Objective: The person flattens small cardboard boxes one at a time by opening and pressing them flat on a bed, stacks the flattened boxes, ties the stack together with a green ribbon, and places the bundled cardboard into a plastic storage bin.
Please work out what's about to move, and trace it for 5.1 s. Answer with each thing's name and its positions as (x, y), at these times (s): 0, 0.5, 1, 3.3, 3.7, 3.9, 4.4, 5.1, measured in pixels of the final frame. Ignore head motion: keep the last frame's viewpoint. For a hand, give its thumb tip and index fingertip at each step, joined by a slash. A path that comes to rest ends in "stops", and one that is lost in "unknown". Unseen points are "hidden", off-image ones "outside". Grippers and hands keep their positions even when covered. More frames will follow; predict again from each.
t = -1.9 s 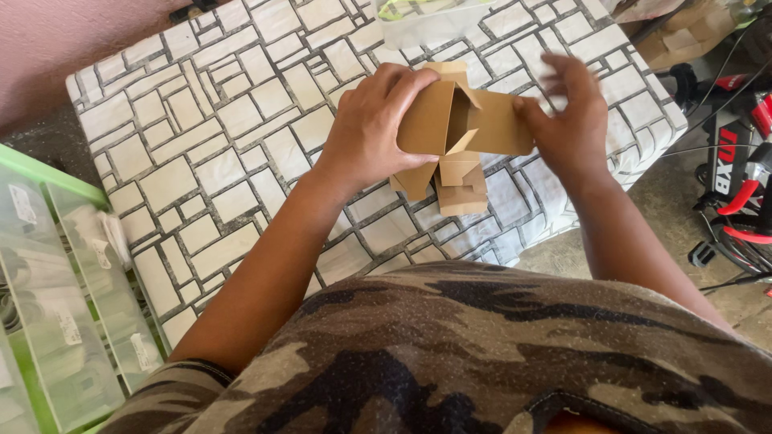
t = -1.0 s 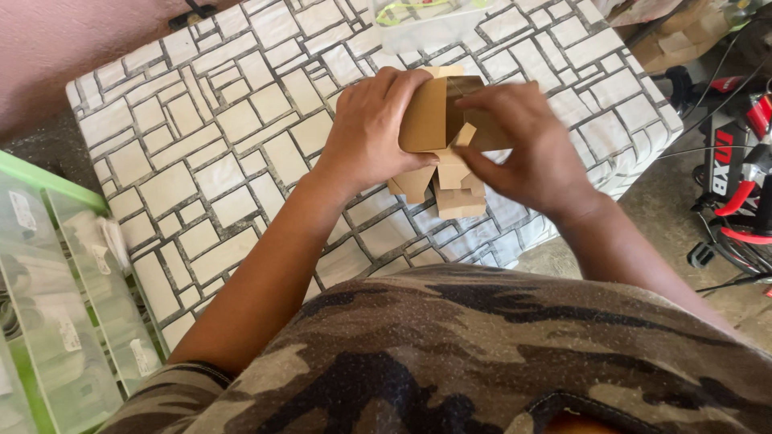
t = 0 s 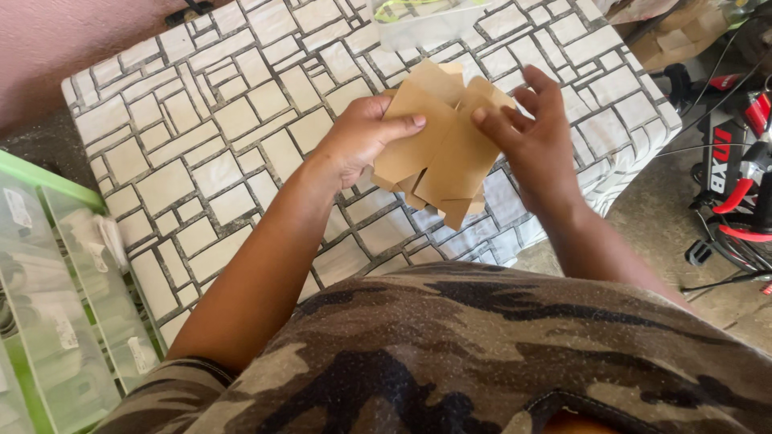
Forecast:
small brown cardboard box: (442, 142) (462, 148) (429, 144) (411, 130) (404, 123) (408, 135) (238, 77) (389, 82)
small brown cardboard box: (422, 198) (422, 198) (422, 198) (448, 196) (447, 199) (445, 197) (322, 140) (464, 161)
light green ribbon: (413, 7) (413, 7) (413, 7) hidden (389, 137) (416, 124) (438, 107) (360, 129)
left hand: (420, 117)/(427, 109) (430, 149)/(432, 142) (401, 150)/(369, 117) (393, 133)/(369, 118) (394, 125)/(370, 116) (388, 135)/(358, 122) (211, 74)/(195, 60) (338, 85)/(344, 76)
right hand: (485, 113)/(533, 67) (483, 143)/(477, 133) (448, 140)/(470, 109) unknown

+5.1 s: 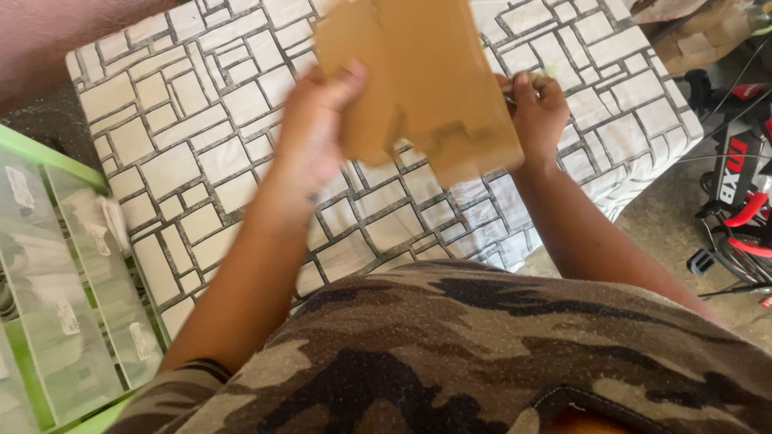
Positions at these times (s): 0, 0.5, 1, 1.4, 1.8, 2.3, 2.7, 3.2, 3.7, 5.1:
small brown cardboard box: (404, 75) (426, 144) (423, 144) (423, 143) (422, 143) (437, 120) (437, 155) (436, 161) (430, 132) (438, 160)
small brown cardboard box: (478, 162) (464, 212) (457, 214) (456, 214) (455, 214) (456, 215) (462, 216) stops
light green ribbon: (374, 122) (326, 132) (326, 133) (364, 162) (356, 149) (439, 144) (450, 116) (447, 127) (461, 163) (450, 137)
left hand: (352, 75)/(358, 66) (404, 138)/(376, 120) (405, 136)/(368, 104) (356, 146)/(357, 109) (337, 147)/(332, 150) (432, 137)/(421, 148) (424, 140)/(433, 129) (431, 141)/(432, 148) (467, 182)/(461, 155) (444, 137)/(445, 138)
right hand: (523, 70)/(514, 74) (477, 148)/(476, 137) (449, 165)/(446, 151) (449, 165)/(444, 144) (450, 166)/(444, 144) (448, 164)/(445, 142) (452, 157)/(449, 149) (454, 128)/(450, 127) (467, 110)/(463, 116) (440, 124)/(440, 119)

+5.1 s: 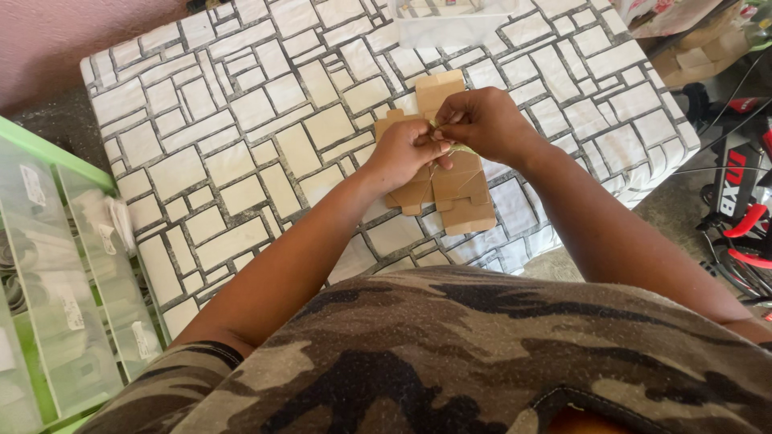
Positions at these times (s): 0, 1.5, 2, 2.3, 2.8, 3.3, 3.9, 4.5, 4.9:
small brown cardboard box: (439, 171) (439, 171) (439, 171) (439, 171) (445, 150) (441, 154) (428, 167) (427, 171) (433, 160)
small brown cardboard box: (467, 219) (467, 219) (467, 219) (467, 219) (451, 224) (449, 226) (451, 226) (462, 235) (476, 226)
light green ribbon: (451, 145) (448, 142) (439, 138) (434, 127) (448, 155) (445, 157) (437, 162) (433, 166) (437, 155)
left hand: (446, 145)/(446, 146) (439, 142)/(438, 136) (439, 130)/(428, 142) (441, 130)/(431, 140) (436, 141)/(430, 139) (437, 145)/(430, 139) (435, 157)/(400, 116) (427, 157)/(410, 142) (432, 148)/(415, 132)
right hand: (442, 132)/(442, 127) (444, 133)/(446, 129) (445, 156)/(454, 149) (441, 148)/(448, 144) (456, 170)/(459, 169) (453, 176)/(458, 171) (454, 177)/(456, 170) (456, 171)/(462, 168) (464, 152)/(466, 157)

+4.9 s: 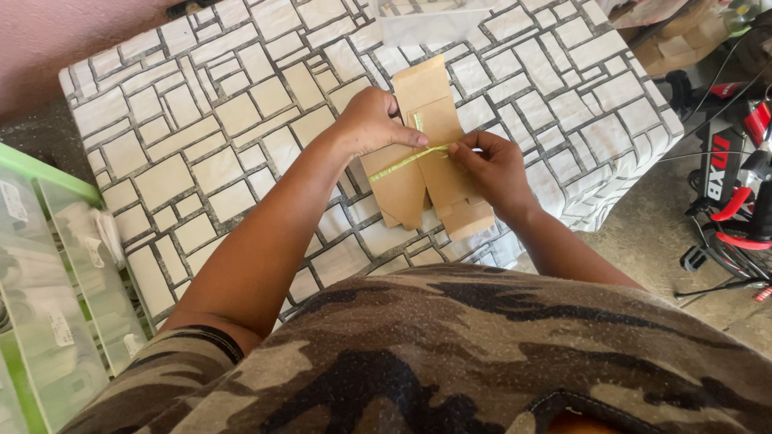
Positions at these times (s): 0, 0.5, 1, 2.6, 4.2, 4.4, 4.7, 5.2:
small brown cardboard box: (422, 157) (420, 155) (424, 157) (449, 25) (479, 36) outside (412, 5) (399, 59)
small brown cardboard box: (468, 222) (461, 223) (463, 228) (471, 111) (512, 129) (490, 64) (450, 67) outside
light green ribbon: (427, 152) (427, 147) (429, 147) (458, 5) (486, 9) outside outside (406, 45)
clear plastic bin: (432, 20) (432, 20) (432, 20) hidden (402, 87) (406, 93) (412, 103) (412, 103)
left hand: (422, 145)/(404, 131) (421, 143)/(415, 124) (428, 148)/(423, 128) (427, 173)/(448, 126) (375, 133)/(368, 128) (383, 151)/(362, 114) (375, 167)/(355, 128) (372, 166)/(358, 128)
right hand: (453, 148)/(456, 153) (454, 135)/(468, 127) (430, 131)/(461, 71) outside outside outside outside (406, 16)/outside

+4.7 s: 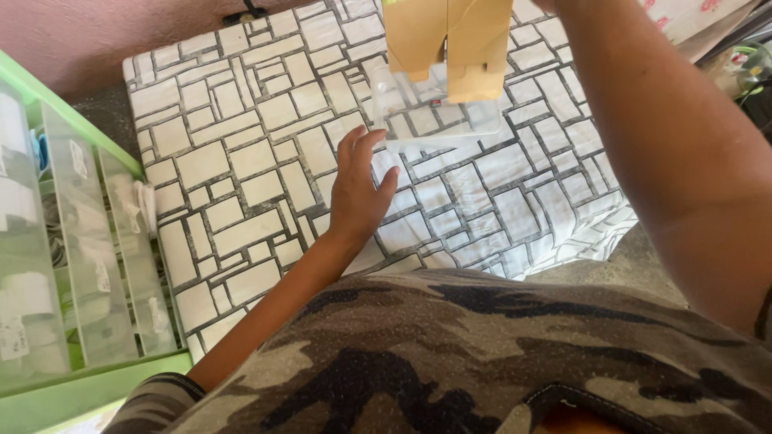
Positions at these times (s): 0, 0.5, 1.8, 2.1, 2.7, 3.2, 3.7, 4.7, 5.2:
small brown cardboard box: (448, 29) (429, 76) (430, 92) (429, 93) (431, 96) (431, 96) (440, 73) hidden hidden
small brown cardboard box: (475, 87) (399, 19) (399, 35) (398, 37) (402, 38) (402, 38) (410, 18) hidden hidden
light green ribbon: (391, 2) (437, 65) (435, 90) (434, 87) (439, 90) (439, 90) (447, 64) (435, 17) (435, 17)
clear plastic bin: (434, 108) (434, 108) (434, 108) (434, 108) (434, 108) (434, 108) (449, 101) (464, 60) (464, 60)
left hand: (396, 172)/(382, 134) (394, 171)/(385, 134) (385, 166)/(369, 123) (383, 161)/(365, 118) (333, 128)/(313, 107) (325, 121)/(322, 114) (385, 85)/(390, 83) unknown
right hand: (473, 8)/outside (440, 40)/(442, 16) (449, 89)/(448, 61) (446, 85)/(445, 54) outside (589, 35)/(545, 45) (520, 42)/(487, 75) unknown

